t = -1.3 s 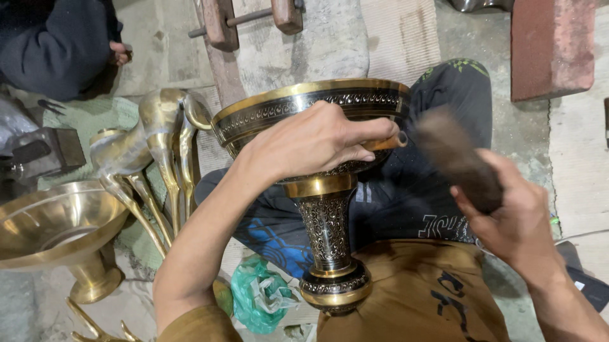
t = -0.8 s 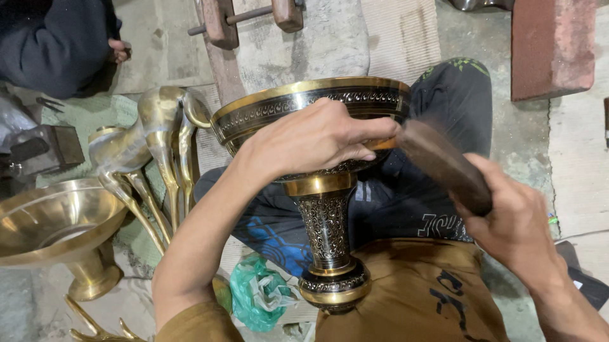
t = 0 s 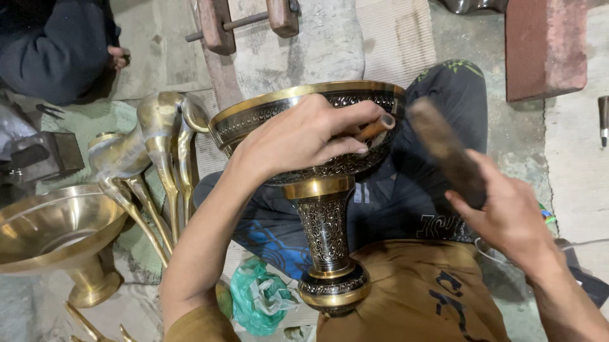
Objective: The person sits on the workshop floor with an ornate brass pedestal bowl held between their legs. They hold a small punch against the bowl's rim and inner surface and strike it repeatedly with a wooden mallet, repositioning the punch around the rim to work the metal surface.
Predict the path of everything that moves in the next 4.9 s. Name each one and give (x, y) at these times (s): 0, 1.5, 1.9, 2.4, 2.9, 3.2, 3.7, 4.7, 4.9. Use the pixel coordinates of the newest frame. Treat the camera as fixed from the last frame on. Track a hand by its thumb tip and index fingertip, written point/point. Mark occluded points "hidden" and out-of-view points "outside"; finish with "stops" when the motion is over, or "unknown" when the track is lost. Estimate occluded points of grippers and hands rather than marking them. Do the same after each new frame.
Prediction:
flat wooden mallet: (449, 154) (496, 126) (501, 121) (455, 144) (484, 139) (426, 148) (448, 169) (435, 136) (457, 122)
small orange-handled punch: (375, 128) (378, 132) (380, 130) (379, 130) (381, 130) (339, 114) (298, 111) (351, 111) (353, 112)
left hand: (374, 151)/(386, 115) (369, 154)/(382, 123) (371, 153)/(384, 122) (372, 152)/(386, 120) (369, 151)/(390, 122) (342, 136)/(346, 107) (314, 131)/(302, 105) (355, 135)/(355, 96) (357, 135)/(360, 99)
right hand: (449, 196)/(462, 146) (467, 174)/(502, 114) (468, 173)/(495, 122) (471, 173)/(476, 127) (463, 177)/(482, 129) (444, 190)/(443, 138) (415, 193)/(436, 175) (455, 180)/(456, 133) (482, 162)/(483, 116)

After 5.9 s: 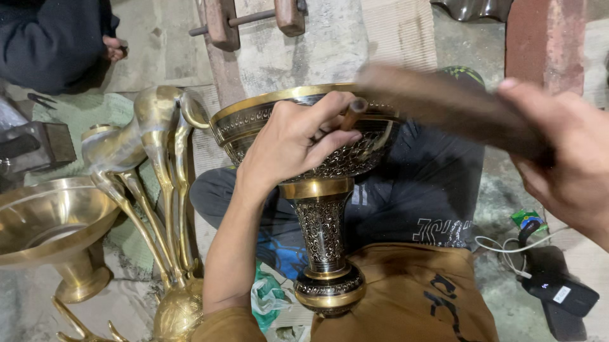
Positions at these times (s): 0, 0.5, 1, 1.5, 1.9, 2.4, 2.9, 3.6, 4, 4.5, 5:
flat wooden mallet: (459, 111) (452, 116) (492, 96) (457, 112) (450, 114) (441, 99) (443, 103) (447, 68) (456, 75) (461, 73) (445, 115)
small orange-handled punch: (352, 115) (351, 118) (357, 109) (355, 115) (329, 105) (333, 113) (332, 103) stops
left hand: (357, 135)/(356, 102) (357, 133)/(359, 95) (358, 131)/(358, 95) (361, 130)/(358, 98) (342, 122)/(332, 82) (344, 124)/(339, 96) (342, 120)/(330, 86) (334, 119)/(332, 88) (338, 119)/(335, 81) (338, 119)/(331, 75) (338, 122)/(337, 84)
right hand: (514, 141)/(506, 89) (515, 148)/(497, 99) (510, 136)/(516, 77) (515, 147)/(483, 89) (509, 149)/(483, 98) (526, 121)/(495, 69) (516, 131)/(479, 74) (507, 105)/(494, 48) (511, 111)/(492, 52) (497, 110)/(501, 46) (519, 143)/(489, 92)

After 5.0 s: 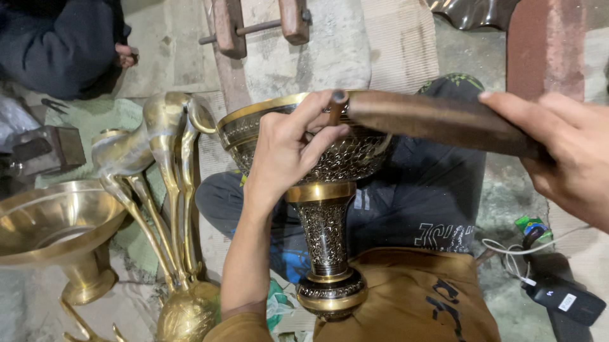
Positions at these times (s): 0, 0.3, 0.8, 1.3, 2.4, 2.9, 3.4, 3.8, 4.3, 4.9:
flat wooden mallet: (447, 122) (431, 133) (483, 112) (458, 136) (465, 138) (467, 128) (527, 116) (441, 143) (461, 145) (466, 148)
small orange-handled punch: (336, 108) (364, 126) (362, 124) (363, 127) (369, 122) (363, 112) (363, 112) (374, 119) (381, 117) (381, 116)
left hand: (341, 127)/(340, 91) (366, 146)/(369, 113) (366, 145)/(362, 117) (366, 146)/(364, 114) (366, 142)/(373, 111) (363, 133)/(369, 100) (365, 134)/(361, 106) (373, 139)/(384, 107) (373, 139)/(381, 112) (372, 136)/(377, 112)
right hand: (521, 149)/(490, 99) (475, 167)/(462, 118) (503, 159)/(510, 101) (515, 167)/(497, 119) (507, 179)/(491, 129) (516, 166)/(500, 115) (512, 158)/(519, 108) (475, 191)/(467, 134) (490, 189)/(497, 138) (485, 185)/(496, 140)

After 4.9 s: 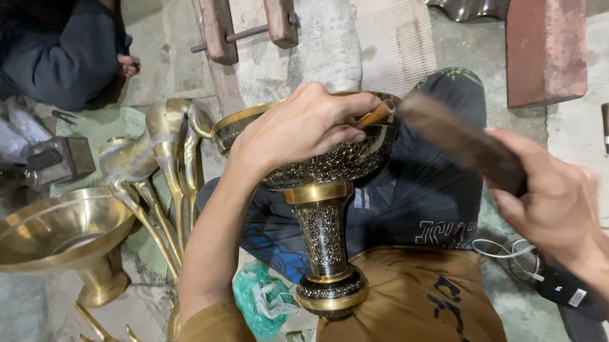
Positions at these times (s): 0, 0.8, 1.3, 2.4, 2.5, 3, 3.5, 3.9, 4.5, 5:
flat wooden mallet: (464, 143) (476, 138) (455, 144) (430, 132) (450, 108) (441, 96) (444, 99) (452, 93) (453, 86) (473, 56)
small orange-handled punch: (375, 115) (379, 117) (378, 119) (333, 117) (335, 116) (337, 114) (339, 114) (343, 110) (343, 110) (325, 116)
left hand: (366, 135)/(370, 110) (365, 137)/(378, 109) (365, 135)/(383, 107) (347, 130)/(333, 105) (346, 128)/(336, 106) (346, 128)/(335, 108) (349, 127)/(336, 107) (349, 129)/(340, 101) (346, 129)/(341, 98) (338, 126)/(324, 106)
right hand: (486, 180)/(495, 133) (479, 179)/(496, 125) (486, 191)/(481, 136) (485, 179)/(464, 124) (475, 148)/(473, 83) (501, 130)/(480, 71) (504, 126)/(478, 75) (506, 127)/(485, 67) (505, 129)/(485, 71) (484, 117)/(478, 57)

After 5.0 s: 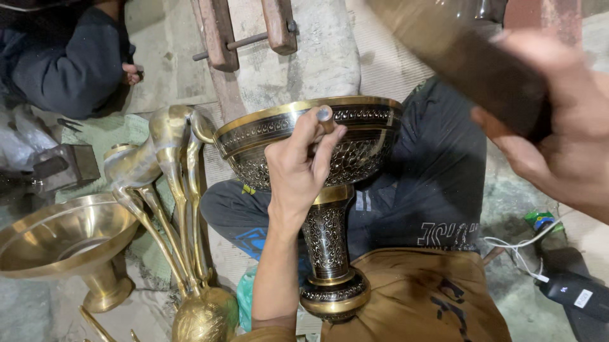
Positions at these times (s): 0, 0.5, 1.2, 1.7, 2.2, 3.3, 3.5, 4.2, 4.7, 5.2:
flat wooden mallet: (468, 59) (437, 103) (425, 189) (425, 189) (425, 189) (430, 127) (483, 113) (469, 116) (450, 122) (460, 113)
small orange-handled punch: (324, 120) (303, 132) (287, 222) (306, 215) (271, 199) (341, 124) (343, 125) (352, 126) (353, 125) (354, 118)
engraved black and brass pedestal bowl: (317, 181) (317, 181) (317, 181) (328, 171) (332, 168) stops
left hand: (338, 129)/(324, 110) (325, 129)/(313, 122) (298, 216)/(293, 220) (320, 209)/(314, 209) (292, 197)/(284, 197) (344, 143)/(344, 112) (344, 143)/(346, 113) (350, 142)/(356, 113) (351, 143)/(357, 109) (352, 137)/(361, 102)
right hand: (482, 118)/(474, 60) (508, 122)/(474, 69) (396, 119)/(413, 73) (338, 93)/(358, 65) (402, 140)/(432, 93) (477, 155)/(475, 118) (496, 138)/(512, 103) (525, 137)/(512, 108) (521, 142)/(511, 105) (520, 140)/(521, 113)

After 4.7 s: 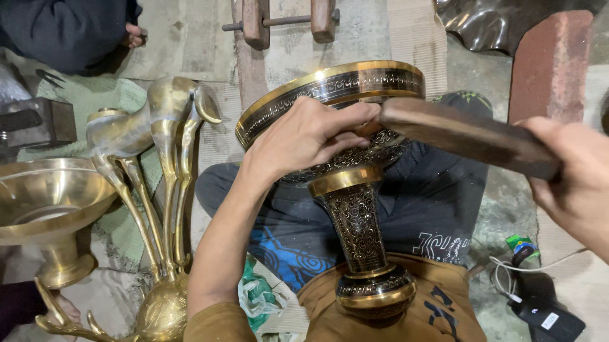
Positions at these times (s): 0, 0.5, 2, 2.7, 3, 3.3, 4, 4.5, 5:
flat wooden mallet: (472, 136) (481, 129) (484, 120) (522, 107) (522, 113) (479, 126) (526, 99) (474, 126) (449, 131)
small orange-handled punch: (371, 126) (374, 119) (380, 109) (387, 108) (387, 107) (384, 109) (387, 102) (375, 94) (376, 93)
left hand: (365, 143)/(379, 111) (368, 138)/(385, 104) (373, 129)/(386, 92) (377, 130)/(393, 94) (374, 130)/(392, 94) (376, 130)/(394, 91) (375, 127)/(395, 87) (370, 123)/(386, 79) (367, 120)/(382, 76)
right hand: (520, 168)/(518, 132) (519, 166)/(524, 141) (515, 150)/(519, 115) (524, 153)/(537, 117) (527, 157)/(535, 119) (527, 164)/(540, 119) (529, 155)/(533, 109) (519, 157)/(524, 122) (494, 171)/(494, 130)

